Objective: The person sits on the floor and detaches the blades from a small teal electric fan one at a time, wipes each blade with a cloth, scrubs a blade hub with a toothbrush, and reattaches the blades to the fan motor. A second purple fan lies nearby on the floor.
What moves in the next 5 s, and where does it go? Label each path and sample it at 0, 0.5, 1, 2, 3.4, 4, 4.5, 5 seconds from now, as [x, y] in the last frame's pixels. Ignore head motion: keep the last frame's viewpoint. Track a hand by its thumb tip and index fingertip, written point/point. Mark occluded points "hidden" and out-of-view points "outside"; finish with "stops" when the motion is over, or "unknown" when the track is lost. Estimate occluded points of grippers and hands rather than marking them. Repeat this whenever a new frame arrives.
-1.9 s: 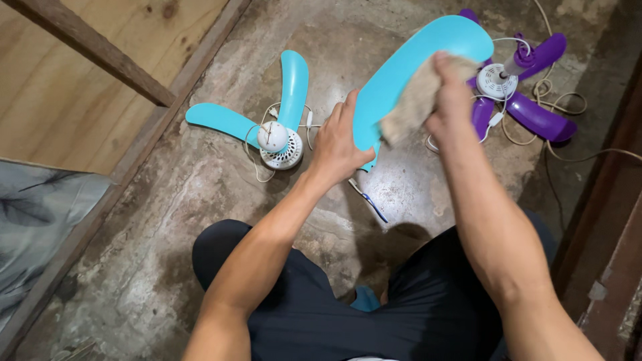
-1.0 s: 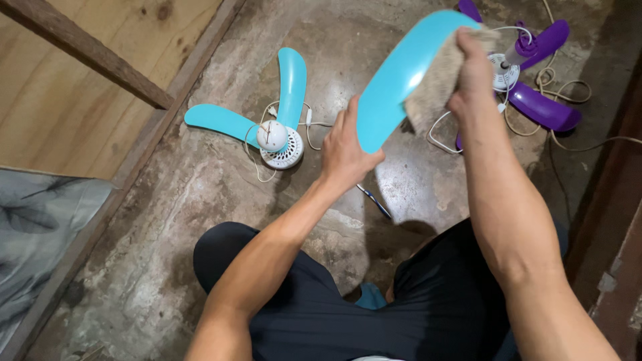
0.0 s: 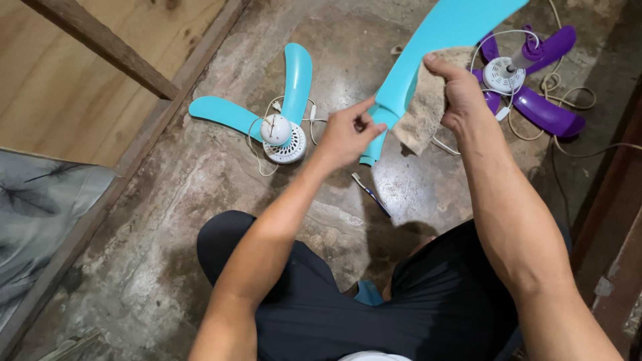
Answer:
teal fan blade: [439, 35] [433, 41] [368, 49] [325, 72] [296, 111] stops
beige cloth: [427, 102] [427, 109] [387, 131] [398, 116] [407, 108] [407, 112] [405, 102] [406, 100]
left hand: [386, 126]/[379, 91] [386, 133]/[389, 110] [357, 89]/[359, 94] [358, 93]/[352, 127] [349, 119]/[359, 70] [348, 120]/[359, 70] [354, 125]/[363, 73] [353, 127]/[361, 73]
right hand: [428, 58]/[418, 59] [425, 60]/[412, 63] [378, 92]/[370, 92] [399, 84]/[393, 79] [393, 108]/[393, 108] stops

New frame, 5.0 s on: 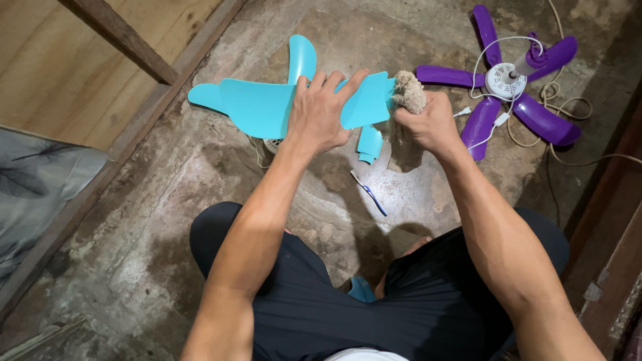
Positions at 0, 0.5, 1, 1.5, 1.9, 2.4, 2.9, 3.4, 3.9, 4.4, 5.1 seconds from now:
teal fan blade: [296, 106] [294, 106] [300, 107] [301, 107] [316, 116] [347, 112] [367, 150] [368, 158] [367, 162] [358, 165] [354, 167]
beige cloth: [407, 98] [406, 105] [411, 93] [408, 90] [421, 81] [418, 110] [421, 72] [418, 75] [411, 76] [408, 89] [402, 85]
left hand: [354, 123]/[365, 69] [350, 119]/[364, 69] [353, 123]/[373, 69] [360, 123]/[374, 71] [365, 126]/[386, 76] [371, 119]/[374, 71] [369, 85]/[388, 133] [362, 84]/[399, 117] [354, 87]/[391, 107] [373, 95]/[379, 143] [370, 91]/[376, 146]
right hand: [397, 110]/[395, 110] [395, 111]/[394, 112] [394, 105]/[394, 94] [395, 105]/[396, 91] [409, 76]/[404, 87] [436, 59]/[416, 63] [396, 92]/[393, 102] [397, 86]/[399, 67] [399, 82]/[401, 69] [397, 108]/[390, 82] [387, 97]/[388, 78]

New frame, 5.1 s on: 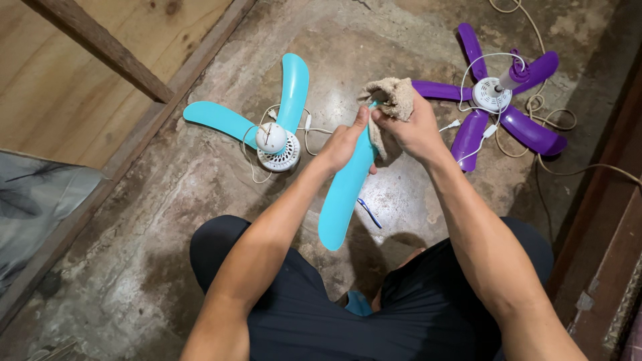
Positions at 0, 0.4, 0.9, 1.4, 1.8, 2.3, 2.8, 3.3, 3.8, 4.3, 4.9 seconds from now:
teal fan blade: [349, 178] [367, 167] [369, 162] [361, 159] [367, 166] [372, 168] [367, 168] [341, 121] [348, 122] [352, 125] [325, 112]
beige cloth: [393, 100] [426, 90] [413, 98] [399, 109] [413, 104] [410, 97] [401, 102] [371, 124] [375, 121] [377, 119] [363, 141]
left hand: [362, 106]/[370, 158] [365, 102]/[376, 120] [369, 103]/[368, 100] [355, 99]/[357, 105] [370, 109]/[369, 106] [367, 116]/[371, 114] [355, 107]/[367, 109] [315, 70]/[322, 83] [328, 68]/[333, 79] [336, 74]/[336, 79] [295, 55]/[301, 69]
right hand: [379, 111]/[380, 94] [445, 80]/[418, 73] [400, 93]/[393, 91] [382, 107]/[376, 104] [395, 101]/[391, 101] [380, 106]/[382, 105] [370, 113]/[380, 105] [352, 135]/[350, 127] [353, 127]/[352, 129] [358, 121]/[357, 127] [344, 146]/[343, 148]

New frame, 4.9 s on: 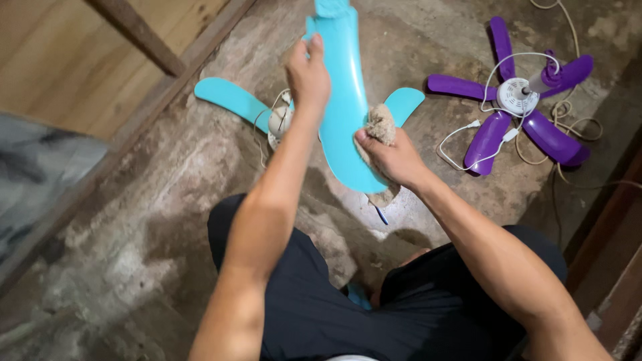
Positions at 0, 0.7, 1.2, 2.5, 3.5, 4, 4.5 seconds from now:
teal fan blade: [343, 98] [384, 120] [414, 85] [357, 67] [358, 47] [381, 51] [394, 52]
beige cloth: [380, 130] [455, 84] [397, 138] [420, 154] [422, 160] stops
blue and white toothbrush: [380, 214] [380, 214] [380, 214] [380, 214] [444, 86] [389, 117] [446, 86]
left hand: [317, 36]/[321, 51] [375, 108]/[357, 97] [385, 99]/[365, 120] [350, 98]/[347, 87] [344, 67]/[345, 58] [375, 92]/[379, 80] [368, 78]/[390, 79]
right hand: [360, 135]/[360, 137] [438, 107]/[437, 93] [395, 110]/[396, 100] [418, 150]/[440, 139] [424, 98]/[416, 102] [400, 104]/[395, 108] [422, 102]/[447, 101]

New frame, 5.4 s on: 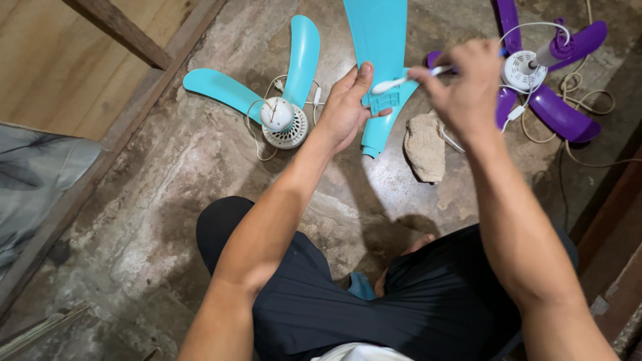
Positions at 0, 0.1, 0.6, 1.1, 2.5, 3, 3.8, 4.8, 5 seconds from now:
teal fan blade: [378, 30] [377, 30] [377, 29] [360, 25] [347, 15] [356, 8] [351, 10] [357, 13] [362, 13]
blue and white toothbrush: [423, 74] [424, 74] [431, 69] [421, 82] [422, 87] [421, 82] [424, 87] [433, 81] [428, 86]
left hand: [365, 65]/[387, 64] [364, 64]/[387, 63] [362, 64]/[384, 64] [356, 63]/[376, 61] [351, 59]/[370, 55] [355, 60]/[375, 56] [349, 56]/[365, 51] [352, 63]/[369, 60] [354, 64]/[371, 63]
right hand: [411, 84]/[437, 78] [410, 83]/[436, 77] [415, 81]/[443, 76] [407, 93]/[434, 81] [408, 89]/[439, 79] [408, 92]/[440, 76] [408, 97]/[436, 84] [411, 90]/[437, 83] [411, 90]/[440, 83]

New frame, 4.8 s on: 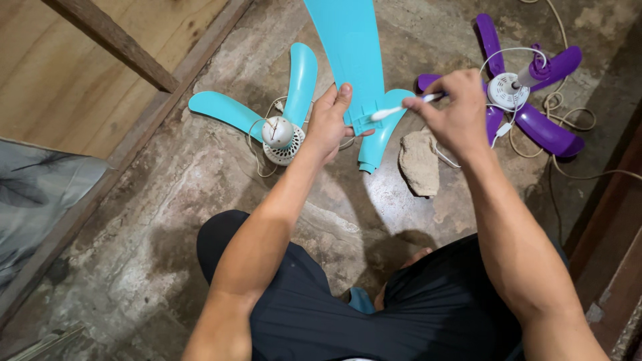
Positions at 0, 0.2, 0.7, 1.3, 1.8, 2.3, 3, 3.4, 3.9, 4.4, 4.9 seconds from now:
teal fan blade: [349, 42] [354, 42] [360, 44] [370, 45] [356, 44] [350, 42] [346, 40] [350, 42] [370, 46] [365, 45] [361, 47]
blue and white toothbrush: [419, 101] [414, 106] [418, 106] [407, 110] [437, 94] [429, 96] [432, 101] [437, 95] [436, 100] [432, 98] [428, 97]
left hand: [345, 85]/[361, 83] [347, 87]/[362, 85] [353, 89]/[369, 87] [362, 93]/[374, 91] [352, 86]/[368, 85] [347, 85]/[365, 82] [342, 80]/[361, 77] [345, 83]/[362, 80] [363, 91]/[372, 88] [360, 90]/[371, 92] [357, 89]/[369, 92]
right hand: [400, 110]/[423, 104] [400, 109]/[426, 103] [403, 105]/[428, 103] [378, 120]/[408, 108] [422, 98]/[450, 96] [411, 97]/[434, 97] [416, 97]/[442, 103] [417, 96]/[445, 101] [408, 105]/[446, 96] [409, 108]/[437, 103] [408, 100]/[437, 100]

